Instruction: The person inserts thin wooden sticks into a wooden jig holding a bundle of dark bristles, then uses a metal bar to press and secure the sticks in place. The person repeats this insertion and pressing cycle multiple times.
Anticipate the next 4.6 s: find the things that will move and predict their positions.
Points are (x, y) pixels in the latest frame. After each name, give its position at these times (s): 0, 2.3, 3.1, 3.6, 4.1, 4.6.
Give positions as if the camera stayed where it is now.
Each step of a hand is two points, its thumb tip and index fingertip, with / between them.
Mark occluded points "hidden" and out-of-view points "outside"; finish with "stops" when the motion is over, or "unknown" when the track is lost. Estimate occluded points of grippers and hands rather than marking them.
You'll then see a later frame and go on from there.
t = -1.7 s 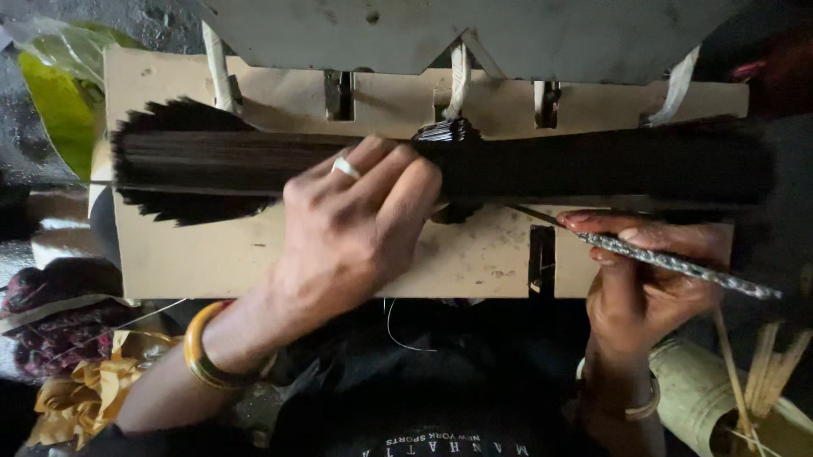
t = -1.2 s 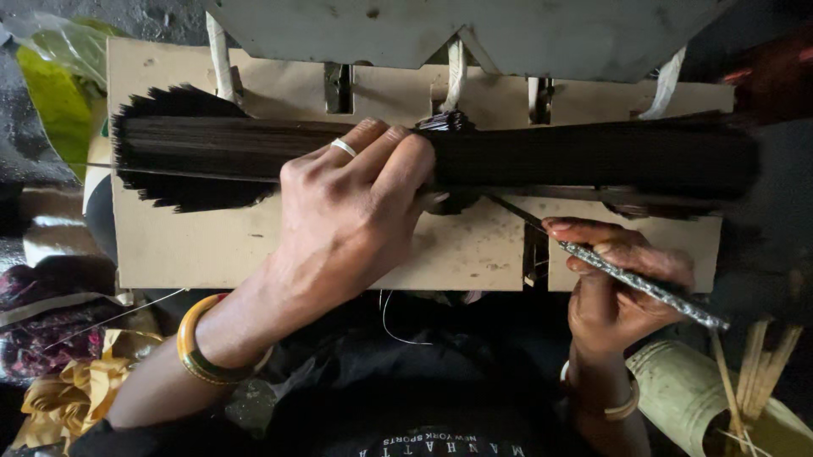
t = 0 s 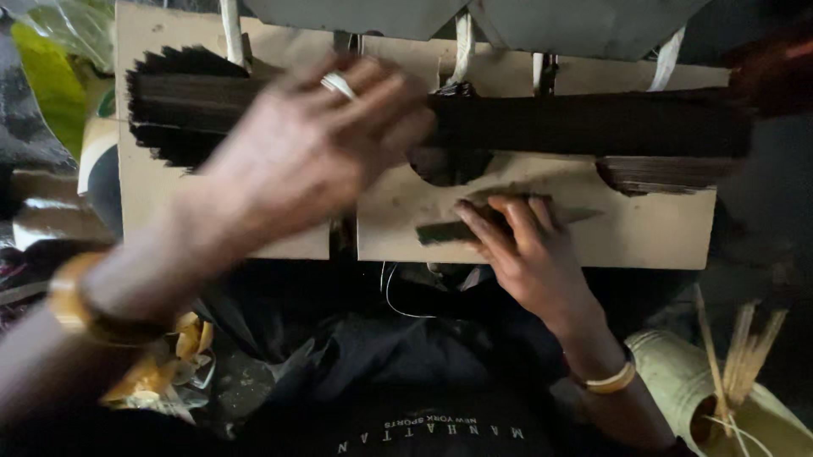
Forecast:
thin grey metal strip: hidden hidden hidden (532, 56) (466, 202) (467, 174)
left hand: (383, 141)/(415, 100) (436, 1)/outside unknown

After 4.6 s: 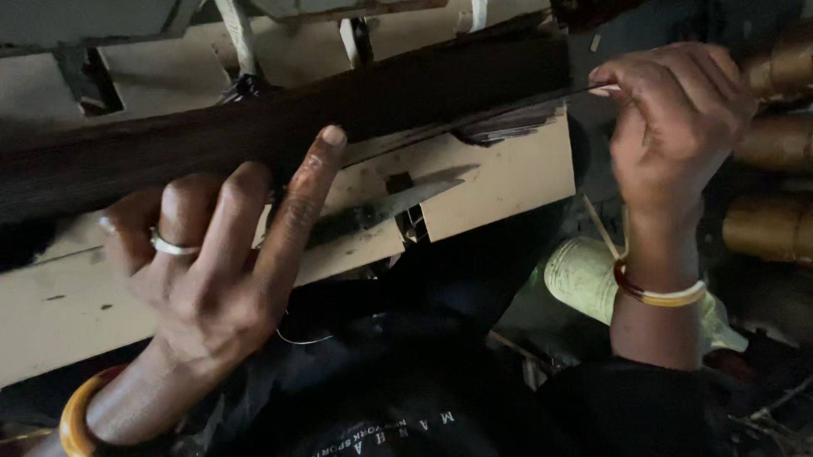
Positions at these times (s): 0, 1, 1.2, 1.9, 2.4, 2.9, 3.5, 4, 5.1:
thin grey metal strip: (292, 171) (294, 169) (305, 190) (310, 162) (317, 156) (315, 156) (305, 151) (208, 172) (240, 165)
left hand: (297, 185)/(324, 137) (303, 188)/(324, 145) (316, 180)/(338, 140) (266, 178)/(295, 127) (276, 170)/(301, 118) (299, 165)/(330, 132) (266, 148)/(320, 104) (225, 170)/(218, 150) (234, 178)/(216, 167)
right hand: (638, 79)/(609, 83) (649, 71)/(617, 82) (643, 67)/(613, 79) (551, 97)/(549, 96) (544, 101)/(544, 106) (543, 100)/(545, 118) (588, 93)/(609, 88) unknown

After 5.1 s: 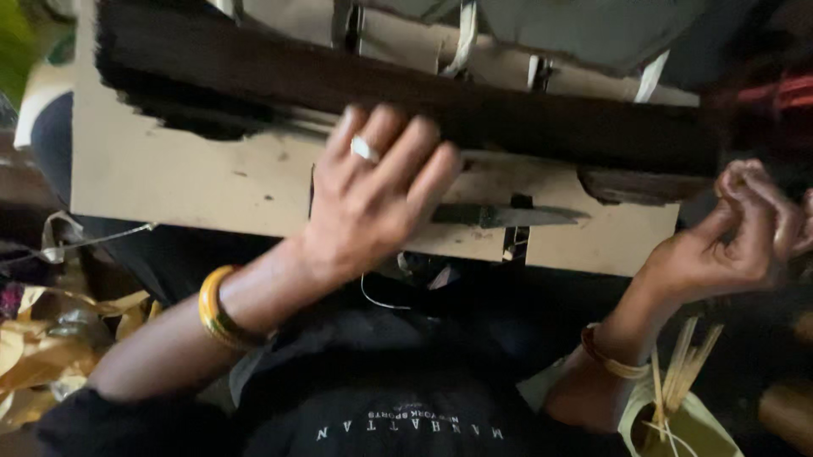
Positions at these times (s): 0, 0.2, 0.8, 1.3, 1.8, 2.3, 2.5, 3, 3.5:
knife with tape-wrapped handle: (493, 216) (493, 216) (489, 242) (650, 217) (598, 232) (547, 232) (559, 248) (521, 224) (504, 213)
thin grey metal strip: (413, 146) (412, 128) (391, 124) (401, 135) (402, 136) (403, 132) (395, 130) (401, 130) hidden
left hand: (436, 151)/(441, 137) (433, 137)/(444, 119) (427, 130)/(443, 92) (432, 124)/(440, 97) (429, 127)/(439, 98) (432, 129)/(444, 98) (431, 134)/(443, 99) (427, 131)/(447, 89) (419, 105)/(467, 29)
right hand: (733, 181)/(724, 174) (745, 169)/(735, 161) (496, 253)/(491, 230) (636, 208)/(674, 199) (591, 228)/(598, 215) (513, 248)/(513, 227) (561, 255)/(560, 243) (508, 244)/(497, 211) (588, 178)/(556, 155)

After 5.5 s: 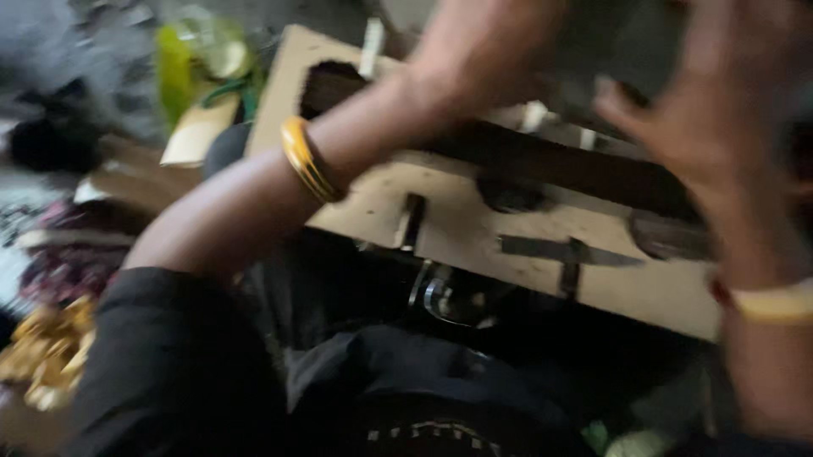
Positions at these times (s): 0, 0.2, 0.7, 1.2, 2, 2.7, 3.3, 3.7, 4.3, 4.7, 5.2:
thin grey metal strip: (578, 83) (521, 193) (425, 223) (459, 182) (442, 173) (433, 179) (477, 186) (490, 182) (487, 183) (502, 180) (510, 186)
left hand: (549, 71)/(563, 2) (541, 241)/(571, 201) (278, 144)/(273, 142) (284, 95)/(262, 77) (308, 138)/(292, 134) (309, 141)/(292, 138) (321, 126)/(273, 108) (322, 152)/(309, 129) (348, 148)/(328, 137) (478, 176)/(497, 149) (518, 184)/(544, 162)
right hand: (617, 111)/(672, 42) (621, 262)/(625, 233) (546, 312)/(549, 294) (538, 245)/(543, 234) (531, 238)/(540, 238) (550, 243)/(557, 243) (553, 217)/(573, 201) (584, 214)/(609, 210) (596, 212)/(619, 211) (607, 201)/(612, 206) (584, 200)/(601, 202)

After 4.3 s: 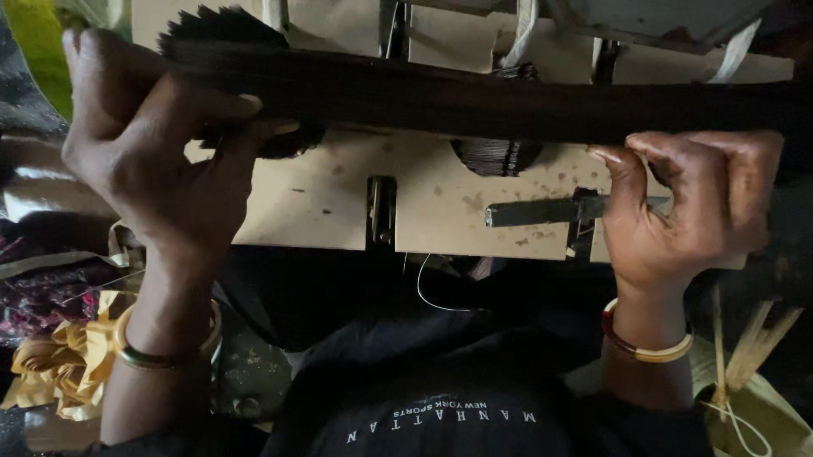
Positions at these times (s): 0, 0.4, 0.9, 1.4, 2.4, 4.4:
thin grey metal strip: (464, 137) (484, 132) (495, 137) (486, 130) (533, 151) (476, 139)
left hand: (268, 121)/(232, 116) (450, 139)/(471, 102) (506, 135)/(541, 104) (460, 105)/(452, 91) (458, 119)/(461, 120) unknown
right hand: (610, 147)/(642, 143) (626, 132)/(634, 139) (596, 133)/(619, 134) (614, 149)/(645, 145) (637, 134)/(640, 151) (625, 126)/(659, 131)

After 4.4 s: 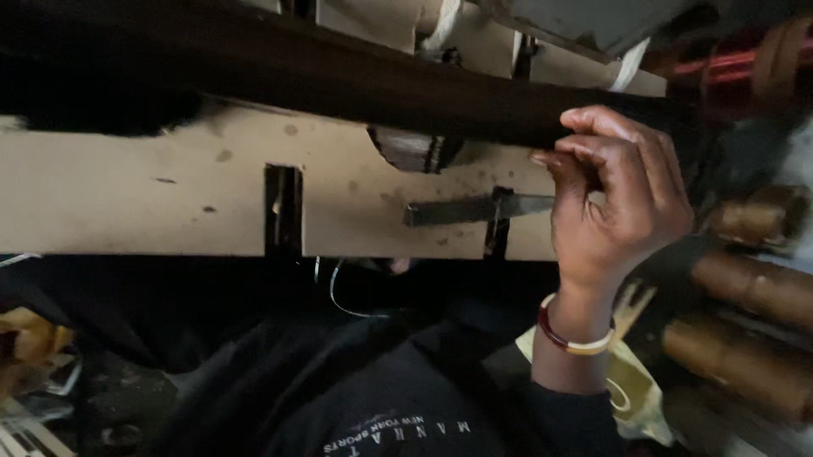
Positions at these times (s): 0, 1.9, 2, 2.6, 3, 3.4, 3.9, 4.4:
thin grey metal strip: (394, 127) (374, 124) (375, 122) (381, 125) (383, 124) (403, 128) stops
right hand: (539, 126)/(569, 134) (532, 145)/(542, 78) (532, 149)/(539, 84) (518, 148)/(523, 95) (529, 140)/(559, 132) (562, 128)/(564, 132) (553, 130)/(567, 136) (521, 141)/(533, 76)

